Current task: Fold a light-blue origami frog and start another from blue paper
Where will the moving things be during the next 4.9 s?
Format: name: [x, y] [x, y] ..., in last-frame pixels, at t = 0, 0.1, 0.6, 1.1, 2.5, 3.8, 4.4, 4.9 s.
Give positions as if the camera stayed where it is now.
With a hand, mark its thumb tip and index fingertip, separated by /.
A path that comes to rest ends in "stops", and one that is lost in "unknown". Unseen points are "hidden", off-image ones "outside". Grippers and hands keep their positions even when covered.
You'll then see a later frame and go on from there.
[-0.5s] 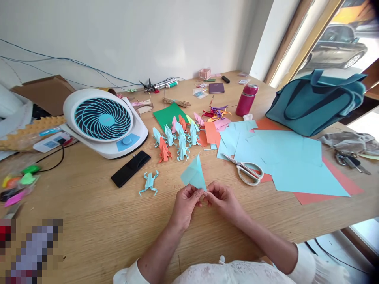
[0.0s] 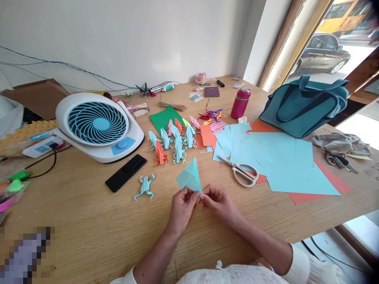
light-blue folded origami paper: [191, 176] [190, 177] [193, 177] [194, 177] [206, 187] [216, 191] [211, 189] [209, 199]
left hand: [200, 192]/[197, 199] [200, 192]/[197, 199] [201, 193]/[198, 200] [200, 192]/[197, 197] [199, 195]/[195, 203] [200, 194]/[202, 196] [200, 191]/[197, 197] [201, 201]/[207, 196]
right hand: [198, 198]/[202, 201] [198, 198]/[202, 201] [199, 198]/[203, 202] [199, 198]/[204, 203] [199, 200]/[199, 200] [204, 203]/[205, 196] [202, 200]/[204, 197] [211, 209]/[214, 212]

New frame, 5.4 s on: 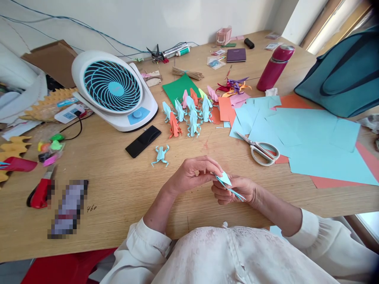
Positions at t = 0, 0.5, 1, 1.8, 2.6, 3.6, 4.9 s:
light-blue folded origami paper: [226, 181] [227, 161] [229, 164] [222, 161] [215, 167] [213, 166] [213, 151]
left hand: [220, 178]/[222, 179] [214, 163]/[213, 162] [215, 166]/[212, 167] [213, 167]/[210, 171] [210, 174]/[207, 176] [210, 175]/[203, 177] [213, 162]/[210, 167]
right hand: [227, 184]/[225, 187] [219, 170]/[218, 172] [216, 173]/[223, 177] [216, 172]/[223, 177] [214, 175]/[218, 178] [215, 176]/[218, 179] [214, 162]/[216, 164]

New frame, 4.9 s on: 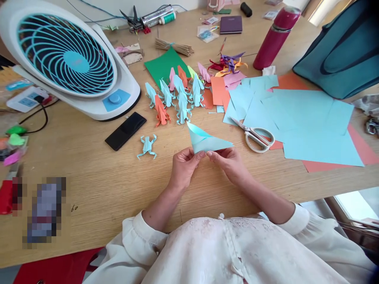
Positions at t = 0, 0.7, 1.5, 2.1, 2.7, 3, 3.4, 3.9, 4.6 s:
light-blue folded origami paper: [205, 141] [210, 143] [205, 144] [214, 165] [213, 165] [212, 165] stops
left hand: [205, 153]/[202, 159] [208, 154]/[205, 160] [203, 153]/[197, 160] [209, 172]/[202, 178] [205, 174]/[202, 175] [207, 178]/[209, 177] [202, 189]/[211, 178] [199, 190]/[211, 177] [199, 192]/[208, 178]
right hand: [206, 153]/[208, 155] [210, 153]/[215, 158] [215, 153]/[216, 150] [223, 173]/[226, 178] [224, 177]/[219, 173] [223, 181]/[215, 179] [224, 183]/[213, 180] [225, 184]/[211, 175] [226, 183]/[212, 173]

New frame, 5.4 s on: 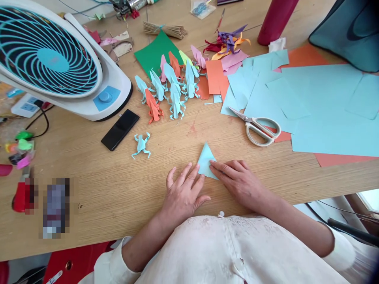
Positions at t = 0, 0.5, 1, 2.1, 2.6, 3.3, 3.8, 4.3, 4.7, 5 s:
light-blue folded origami paper: [207, 161] [207, 156] [207, 158] [207, 161] [207, 163] [214, 165] [214, 167] [212, 172] [212, 176] [212, 177]
left hand: [211, 197]/[204, 178] [218, 200]/[211, 167] [220, 209]/[212, 168] [219, 202]/[207, 164] [202, 170]/[198, 157] [209, 165]/[207, 162] [211, 170]/[205, 173] [211, 173]/[206, 174] stops
right hand: [221, 181]/[211, 168] [220, 181]/[211, 172] [224, 180]/[213, 171] [223, 178]/[213, 168] [220, 176]/[213, 168] [223, 172]/[223, 156] [216, 171]/[224, 176] [214, 172]/[218, 177] stops

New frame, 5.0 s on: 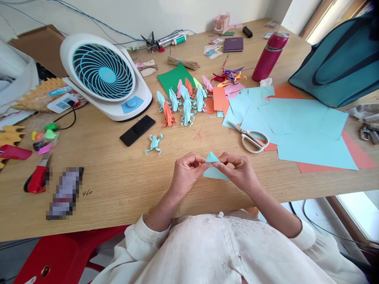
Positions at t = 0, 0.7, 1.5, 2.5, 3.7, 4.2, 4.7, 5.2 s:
light-blue folded origami paper: [213, 167] [213, 172] [210, 177] [211, 172] [216, 175] [211, 163] [211, 161] [209, 164]
left hand: [213, 164]/[208, 166] [215, 165]/[211, 165] [213, 166]/[207, 165] [209, 159]/[210, 158] [209, 175]/[210, 181] [201, 171]/[209, 166] [199, 160]/[196, 155] [201, 157]/[201, 159]
right hand: [214, 164]/[217, 170] [214, 168]/[218, 174] [211, 172]/[218, 179] [213, 168]/[219, 175] [250, 154]/[247, 161] [226, 172]/[217, 173] [227, 163]/[227, 165] [228, 160]/[226, 160]

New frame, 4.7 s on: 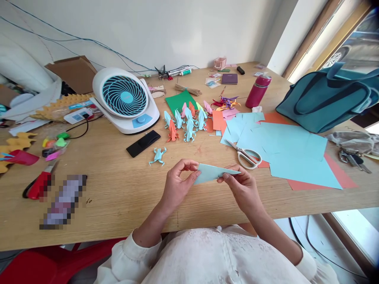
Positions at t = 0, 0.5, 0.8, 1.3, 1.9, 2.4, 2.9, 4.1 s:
light-blue folded origami paper: [210, 173] [209, 176] [210, 173] [206, 183] [205, 192] [205, 196] [208, 195] [209, 190]
left hand: [200, 172]/[198, 167] [201, 169]/[201, 171] [200, 169]/[200, 170] [200, 173]/[202, 178] [201, 180]/[202, 178] [197, 183]/[203, 188] [207, 197]/[206, 191] [197, 185]/[198, 185]
right hand: [224, 175]/[225, 177] [225, 173]/[224, 173] [224, 175]/[224, 177] [222, 176]/[219, 173] [209, 181]/[206, 180] [210, 184]/[209, 185] [216, 186]/[213, 189] [212, 183]/[215, 183]

